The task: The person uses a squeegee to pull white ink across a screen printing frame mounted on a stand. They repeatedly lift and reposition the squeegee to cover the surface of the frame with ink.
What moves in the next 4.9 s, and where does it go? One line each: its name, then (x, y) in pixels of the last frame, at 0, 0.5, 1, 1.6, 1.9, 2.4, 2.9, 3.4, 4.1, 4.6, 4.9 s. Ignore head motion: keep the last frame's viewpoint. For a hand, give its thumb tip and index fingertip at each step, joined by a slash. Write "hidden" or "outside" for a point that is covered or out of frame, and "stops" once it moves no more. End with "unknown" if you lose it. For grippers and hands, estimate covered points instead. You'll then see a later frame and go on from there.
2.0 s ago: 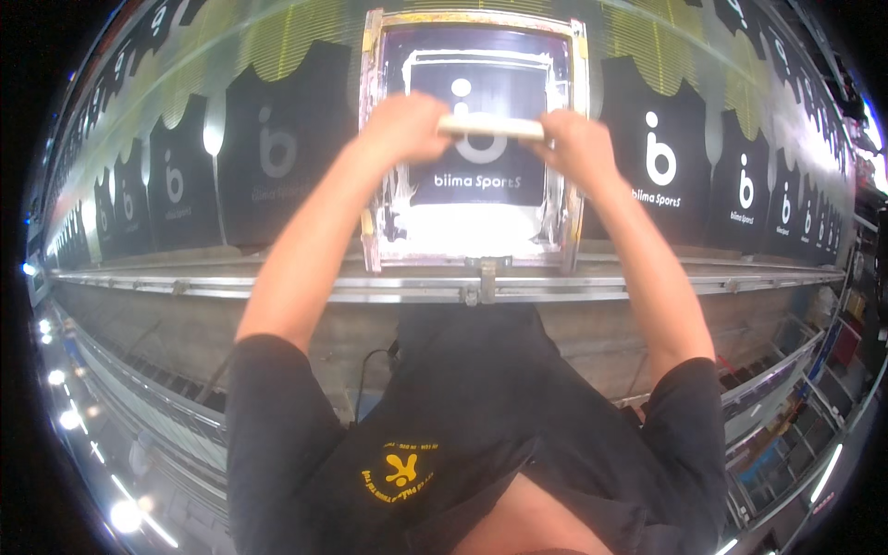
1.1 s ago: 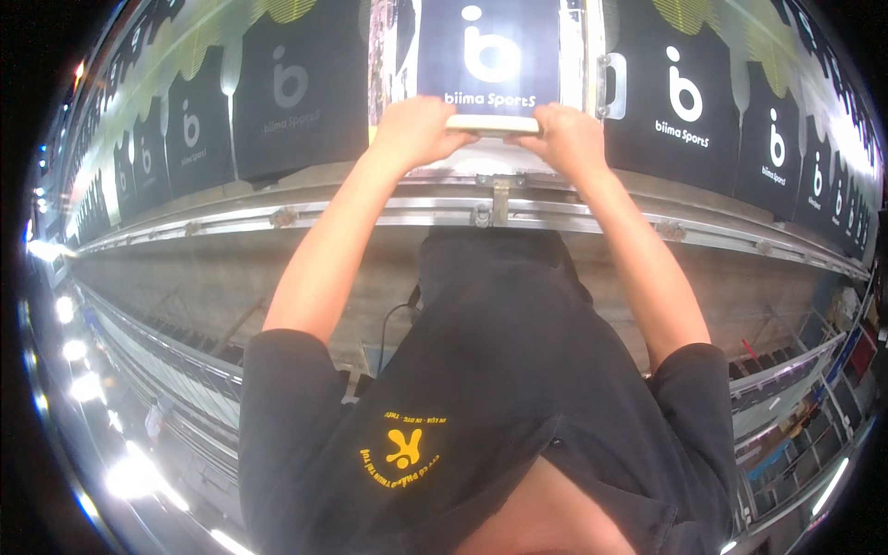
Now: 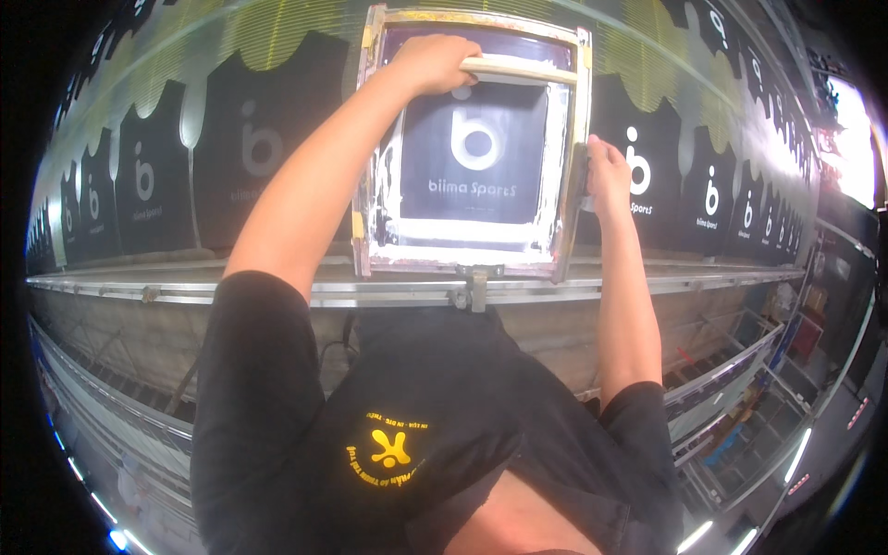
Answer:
wooden squeegee with orange blade: (497, 67) (463, 239) (293, 237) (278, 86) (300, 67) (276, 177) (276, 139) (292, 86) (277, 173) (290, 80) (288, 206)
screen printing frame: (475, 144) (465, 160) (286, 149) (272, 153) stops
left hand: (469, 79)/(471, 67) (428, 255)/(453, 230) (258, 257)/(273, 226) (247, 103)/(255, 91) (264, 85)/(256, 78) (252, 190)/(253, 169) (250, 158)/(246, 150) (265, 104)/(256, 98) (255, 194)/(249, 185) (270, 101)/(254, 94) (262, 219)/(256, 210)
right hand: (592, 137)/(588, 143) (602, 116)/(599, 116) (402, 122)/(411, 120) (381, 129)/(395, 130) (311, 70)/(348, 42) (309, 180)/(314, 176) (299, 150)/(319, 141) (310, 98)/(336, 84) (297, 184)/(316, 171) (307, 94)/(331, 82) (322, 206)/(327, 201)

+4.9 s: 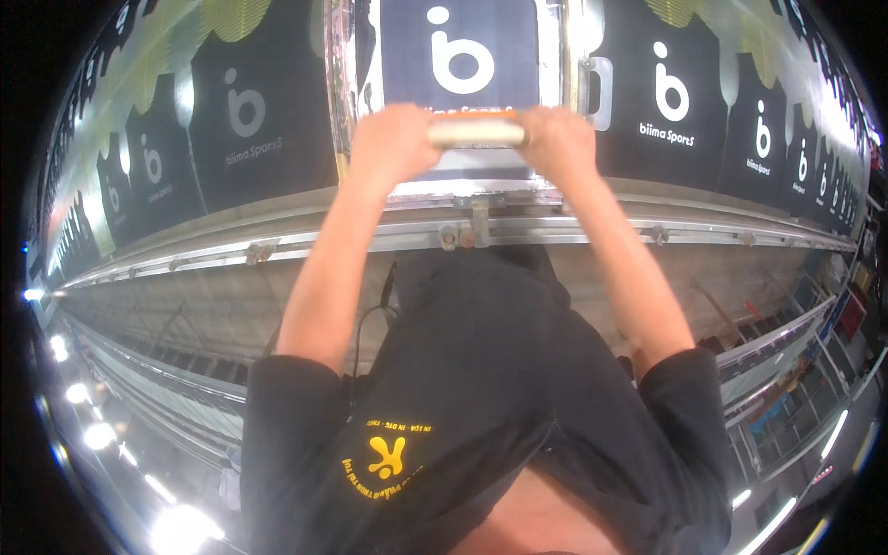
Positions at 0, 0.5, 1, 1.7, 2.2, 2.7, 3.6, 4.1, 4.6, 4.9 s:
wooden squeegee with orange blade: (475, 132) (472, 40) (470, 13) (338, 172) (244, 153) (255, 34) (241, 171) (250, 39) (259, 189) (241, 100)
screen printing frame: (462, 72) (462, 72) (458, 67) (320, 87) (239, 120) stops
left hand: (442, 147)/(426, 138) (430, 61)/(426, 50) (425, 33)/(445, 17) (304, 190)/(315, 159) (217, 174)/(227, 149) (228, 59)/(227, 52) (227, 187)/(225, 180) (231, 65)/(216, 66) (243, 202)/(238, 188) (225, 124)/(218, 122)
right hand: (516, 135)/(526, 129) (619, 72)/(620, 76) (610, 52)/(606, 61) (472, 28)/(480, 23) (348, 68)/(371, 57) (293, 33)/outside (271, 170)/(280, 161) (266, 44)/(293, 27) (288, 190)/(288, 183) (257, 106)/(279, 87)

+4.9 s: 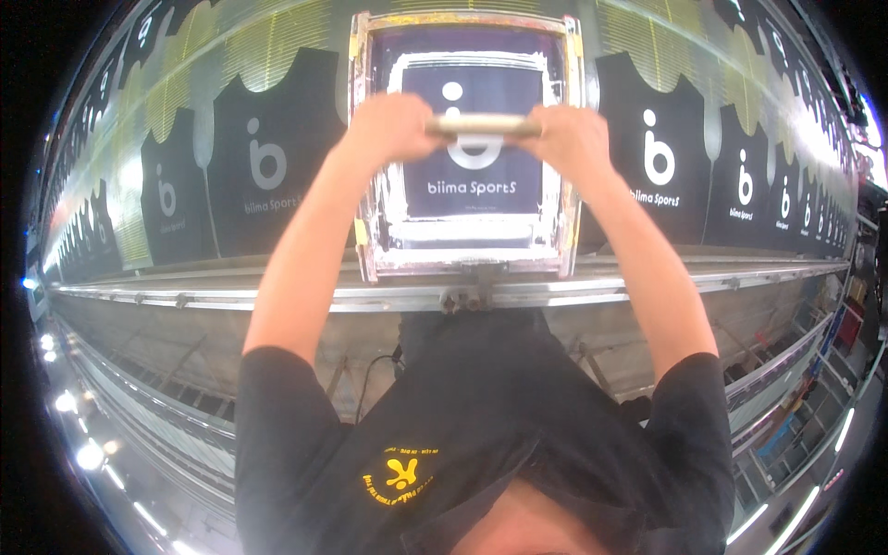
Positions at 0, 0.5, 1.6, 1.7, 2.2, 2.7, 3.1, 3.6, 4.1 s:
wooden squeegee with orange blade: (481, 126) (479, 82) (483, 63) (480, 61) (467, 243) (316, 242) (267, 199) (267, 93) (278, 185)
screen printing frame: (469, 147) (469, 147) (471, 146) (471, 147) (459, 159) (299, 166) (259, 174) stops
left hand: (452, 145)/(425, 138) (451, 104)/(420, 93) (461, 76)/(460, 67) (463, 74)/(459, 64) (458, 261)/(469, 235) (296, 258)/(309, 232) (247, 208)/(259, 192) (250, 113)/(243, 108) (259, 202)/(253, 185)
right hand: (508, 142)/(537, 133) (506, 100)/(534, 93) (593, 129)/(588, 137) (595, 129)/(590, 137) (604, 104)/(603, 106) (431, 118)/(440, 116) (374, 130)/(387, 127) (301, 88)/(338, 64) (304, 192)/(311, 176)

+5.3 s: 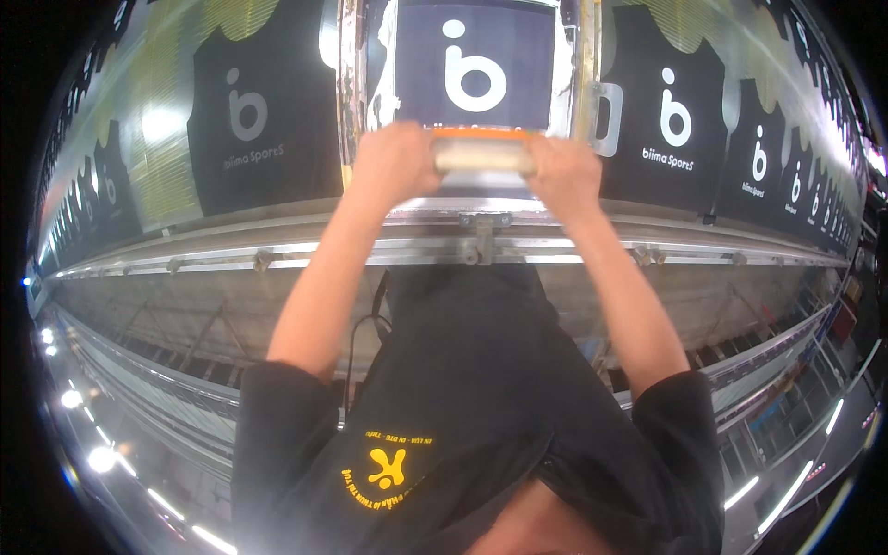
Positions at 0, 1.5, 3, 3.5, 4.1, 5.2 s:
wooden squeegee with orange blade: (481, 154) (485, 167) (409, 177) (281, 191) (264, 194) (260, 28)
screen printing frame: (472, 86) (472, 86) (408, 70) (274, 97) (281, 79) (249, 113)
left hand: (437, 151)/(424, 135) (443, 178)/(443, 155) (381, 192)/(398, 164) (250, 206)/(262, 182) (229, 220)/(237, 190) (237, 50)/(237, 40)
right hand: (526, 153)/(534, 141) (526, 166)/(546, 144) (575, 45)/(574, 44) (365, 64)/(385, 61) (331, 80)/(365, 59) (370, 75)/(407, 61)

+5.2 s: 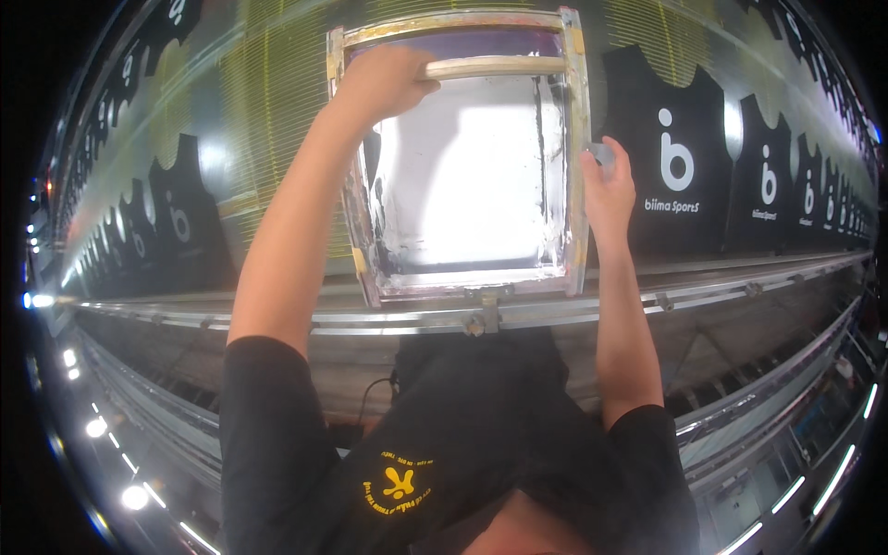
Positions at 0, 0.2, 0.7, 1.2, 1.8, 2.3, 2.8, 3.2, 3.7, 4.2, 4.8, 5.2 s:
wooden squeegee with orange blade: (465, 68) (469, 66) (478, 146) (473, 176) (478, 150) (476, 199) (475, 86) (475, 253) (485, 178) (469, 94) (457, 269) (271, 274)
screen printing frame: (463, 161) (463, 161) (463, 161) (463, 161) (463, 161) (463, 161) (463, 161) (463, 161) (463, 161) (463, 162) (410, 204) (221, 224)
left hand: (436, 85)/(427, 71) (437, 85)/(412, 75) (442, 161)/(417, 147) (437, 195)/(416, 184) (440, 168)/(424, 154) (436, 217)/(415, 205) (439, 103)/(417, 91) (434, 262)/(425, 252) (452, 192)/(460, 181) (470, 111)/(462, 101) (435, 282)/(445, 257) (266, 289)/(265, 264)
right hand: (587, 154)/(607, 144) (580, 111)/(617, 92) (517, 160)/(533, 144) (517, 189)/(534, 173) (518, 159)/(532, 145) (512, 210)/(532, 196) (504, 102)/(530, 89) (512, 268)/(527, 247) (617, 148)/(627, 147) (612, 129)/(612, 137) (623, 117)/(621, 113) (324, 140)/(348, 124)

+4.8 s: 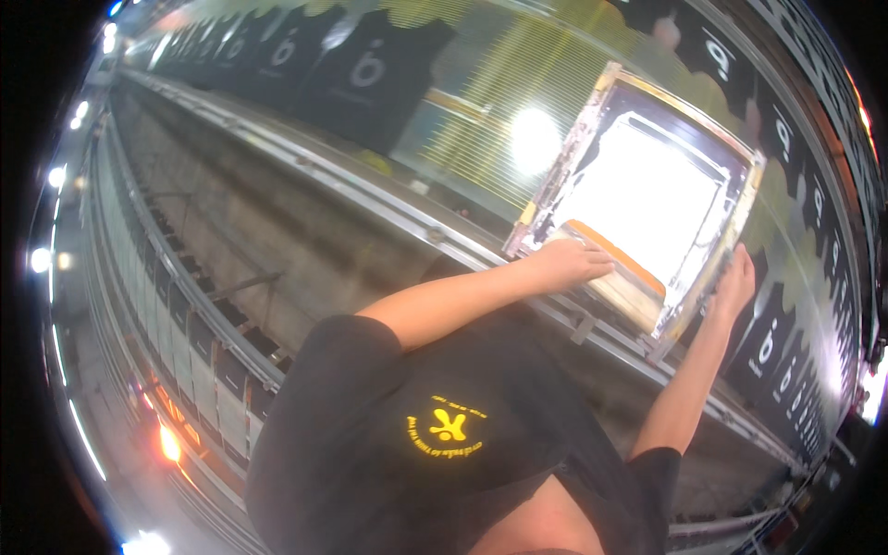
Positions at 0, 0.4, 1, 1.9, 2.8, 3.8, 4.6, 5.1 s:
wooden squeegee with orange blade: (606, 275) (456, 178) (359, 98) (418, 39) (397, 58) (361, 111) (368, 115) (356, 129)
screen printing frame: (641, 211) (481, 108) (376, 83) stops
left hand: (579, 276)/(605, 261) (431, 185)/(459, 166) (341, 102)/(358, 90) (395, 44)/(387, 37) (372, 65)/(369, 59) (338, 112)/(336, 107) (344, 113)/(346, 106) (341, 126)/(350, 126)
right hand: (736, 241)/(731, 240) (611, 136)/(618, 141) (458, 99)/(474, 104) (428, 53)/(451, 53) (410, 73)/(429, 72) (377, 125)/(393, 121) (391, 124)/(396, 122) (452, 116)/(471, 123)

